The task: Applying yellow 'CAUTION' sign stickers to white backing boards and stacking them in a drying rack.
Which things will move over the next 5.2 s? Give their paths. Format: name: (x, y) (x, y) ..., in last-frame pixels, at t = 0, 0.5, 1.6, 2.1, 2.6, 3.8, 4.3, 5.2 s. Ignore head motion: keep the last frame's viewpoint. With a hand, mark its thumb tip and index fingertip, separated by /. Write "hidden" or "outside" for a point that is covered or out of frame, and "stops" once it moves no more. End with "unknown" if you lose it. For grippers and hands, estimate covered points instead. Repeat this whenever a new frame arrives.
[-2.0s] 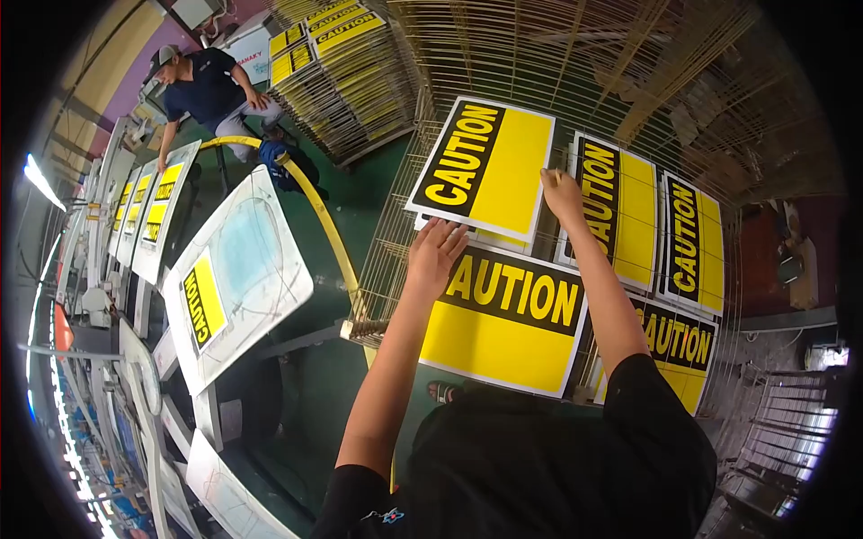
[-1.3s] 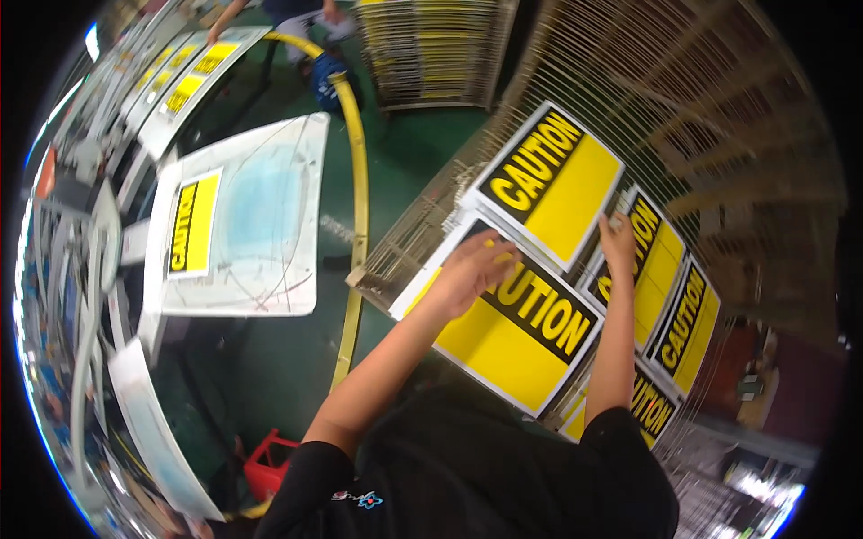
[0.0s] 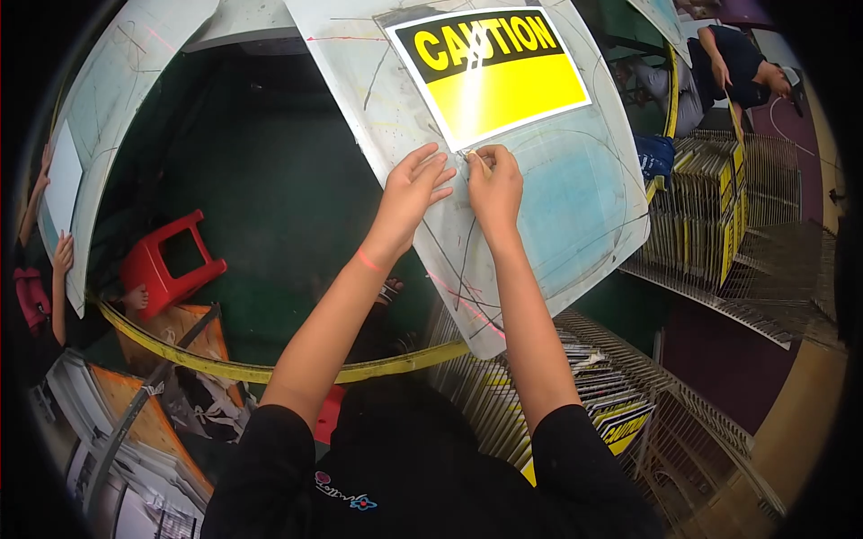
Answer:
yellow CAUTION sign: (489, 73) (496, 71) (653, 421) (617, 503) (570, 505) (569, 488) (572, 492) (576, 490)
small wooden-handled scraper: (469, 156) (481, 148) (596, 475) (574, 524) (544, 520) (550, 502) (549, 508) (588, 359)
left hand: (441, 158)/(438, 149) (450, 124)/(457, 125) (574, 496)/(589, 464) (540, 527)/(559, 517) (575, 493)/(573, 487) (572, 480)/(576, 465) (572, 477)/(581, 468) (491, 355)/(494, 335)
right hand: (474, 155)/(483, 156) (485, 150)/(490, 152) (603, 477)/(602, 450) (579, 523)/(586, 510) (548, 515)/(551, 506) (553, 499)/(549, 494) (551, 508)/(552, 502) (589, 370)/(593, 360)

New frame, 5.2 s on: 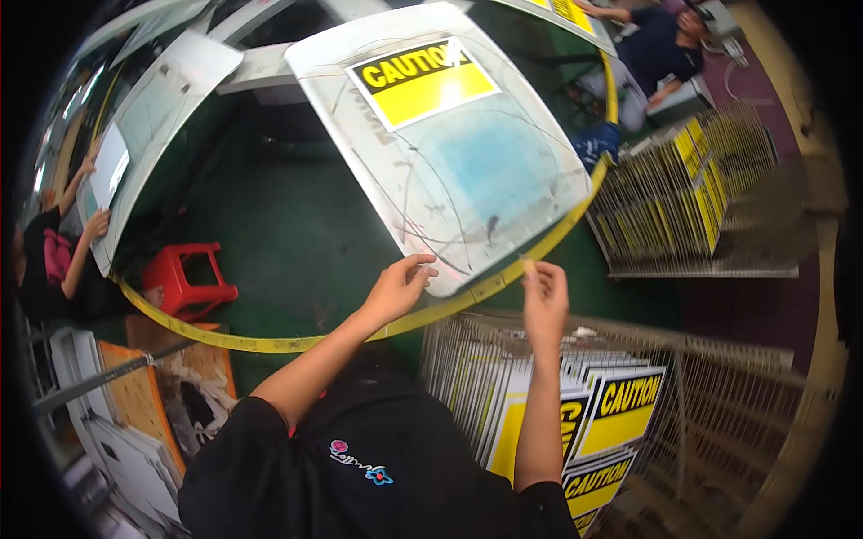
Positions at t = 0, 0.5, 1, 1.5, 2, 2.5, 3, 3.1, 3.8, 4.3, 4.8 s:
yellow CAUTION sign: (423, 81) (423, 81) (423, 81) (420, 83) (425, 62) (538, 143) (639, 466) (614, 507) outside stops
small wooden-handled scraper: (527, 265) (413, 142) (408, 137) (408, 132) (448, 191) (586, 286) (583, 514) outside outside outside outside
left hand: (429, 269)/(434, 259) (386, 154)/(385, 151) (385, 134)/(381, 134) (387, 117)/(393, 122) (399, 79)/(407, 76) (456, 225)/(467, 194) (529, 481)/(567, 451) (527, 502)/(563, 477) (481, 526)/(494, 515) (481, 525)/(489, 509) (478, 522)/(486, 507)
right hand: (531, 275)/(535, 269) (415, 147)/(419, 141) (412, 140)/(416, 136) (414, 134)/(417, 133) (449, 195)/(452, 194) (583, 269)/(568, 241) (586, 503)/(586, 496) (558, 530)/(563, 523) outside outside outside

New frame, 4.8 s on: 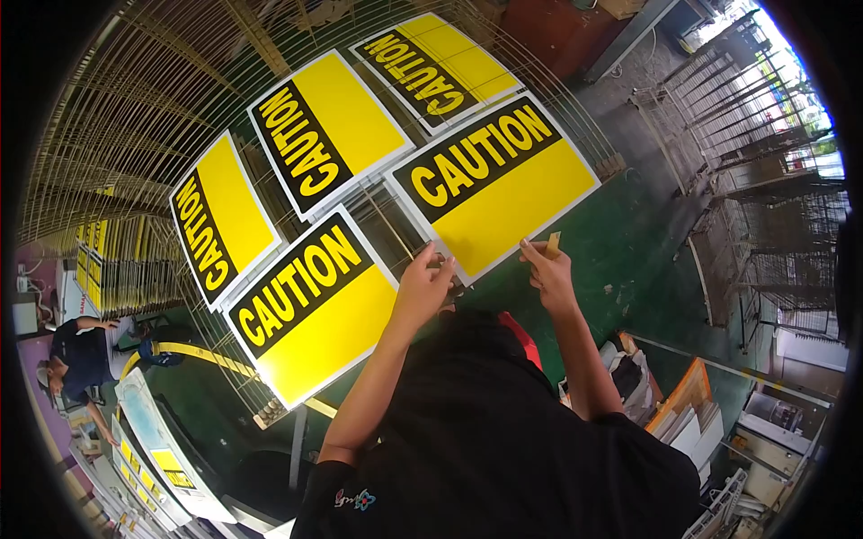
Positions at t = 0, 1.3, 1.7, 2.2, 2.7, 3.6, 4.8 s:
yellow CAUTION sign: (173, 468) (173, 468) (173, 468) (173, 468) (252, 458) (266, 426) (432, 69)
small wooden-handled scraper: (553, 244) (262, 484) (276, 491) (276, 493) (269, 496) (237, 436) (512, 48)
left hand: (452, 260)/(435, 245) (299, 479)/(299, 472) (294, 507)/(297, 502) (283, 504)/(287, 497) (278, 507)/(273, 499) (298, 479)/(288, 478) (317, 344)/(326, 322)
right hand: (524, 242)/(526, 250) (261, 480)/(255, 480) (276, 490)/(272, 490) (276, 493)/(272, 491) (269, 494)/(265, 493) (243, 444)/(245, 447) (491, 54)/(482, 58)

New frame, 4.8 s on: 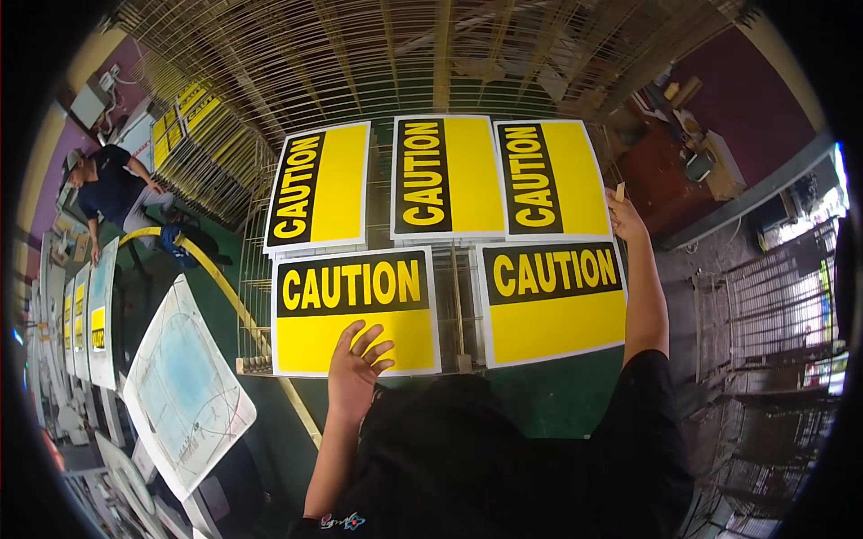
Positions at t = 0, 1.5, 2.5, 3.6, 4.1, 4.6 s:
yellow CAUTION sign: (98, 327) (98, 327) (98, 327) (98, 327) (98, 327) (157, 431)
small wooden-handled scraper: (620, 193) hidden (490, 358) (192, 415) (194, 426) (182, 428)
hinged wire rack shelf: (438, 54) outside (477, 212) stops
left hand: (344, 337)/(361, 325) (325, 335)/(343, 321) (226, 384)/(232, 359) (202, 479)/(205, 468) (193, 466)/(195, 456) (180, 448)/(181, 437)

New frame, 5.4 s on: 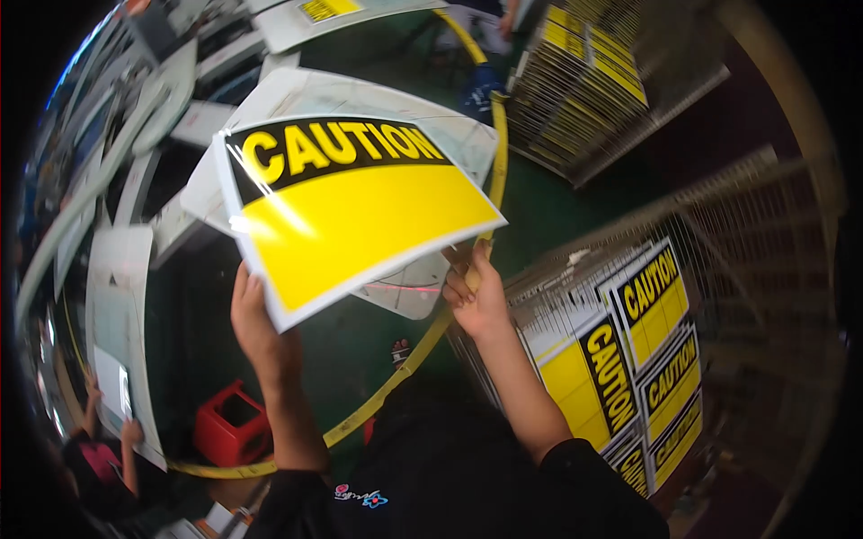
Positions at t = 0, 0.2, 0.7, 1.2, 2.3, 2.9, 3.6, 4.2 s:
yellow CAUTION sign: (353, 209) (478, 255) (608, 382) (590, 389) (598, 381) stops
yellow CAUTION sign: (329, 8) (329, 8) (329, 8) (329, 8) (329, 8) (329, 8) (329, 8) (325, 149)
small wooden-handled scraper: (472, 276) (539, 352) (633, 465) (605, 461) (632, 446) (465, 273) (324, 205) (313, 196)
left hand: (256, 272)/(272, 243) (285, 328)/(309, 281) (532, 332)/(531, 317) (564, 332)/(543, 325) (535, 311)/(529, 302) (293, 304)/(300, 298) (276, 245)/(286, 243) (284, 198)/(297, 195)
right hand: (480, 245)/(462, 246) (583, 322)/(566, 312) (627, 453)/(628, 444) (599, 453)/(599, 451) (627, 438)/(630, 435) (463, 279)/(469, 265) (320, 208)/(324, 200) (310, 199)/(317, 193)

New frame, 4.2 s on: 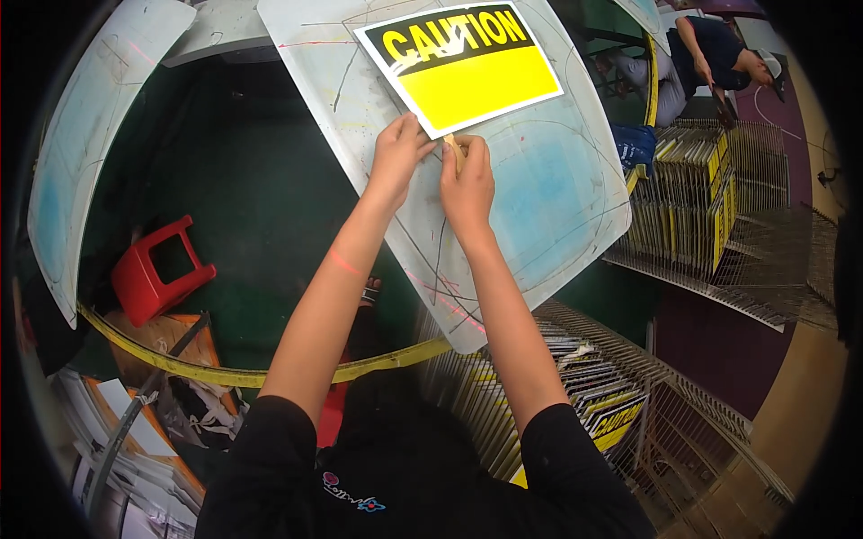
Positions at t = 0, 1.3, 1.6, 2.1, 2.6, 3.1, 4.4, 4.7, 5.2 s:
yellow CAUTION sign: (462, 65) (478, 27) (583, 118) (609, 429) (609, 428) (609, 431) stops
small wooden-handled scraper: (453, 146) (569, 421) (576, 450) (597, 490) (592, 457) (589, 450) (582, 482) (590, 452) (481, 253)
left hand: (414, 113)/(426, 116) (459, 69)/(462, 86) (590, 366)/(592, 315) (565, 490)/(573, 477) (580, 468)/(579, 448) (578, 467)/(575, 447) (554, 466)/(554, 454) (547, 451)/(552, 433) (379, 285)/(401, 269)
right hand: (447, 146)/(460, 144) (567, 421)/(573, 413) (574, 447)/(575, 437) (598, 488)/(593, 484) (595, 452)/(593, 450) (592, 448)/(585, 443) (580, 490)/(582, 478) (586, 455)/(591, 447) (476, 261)/(490, 245)

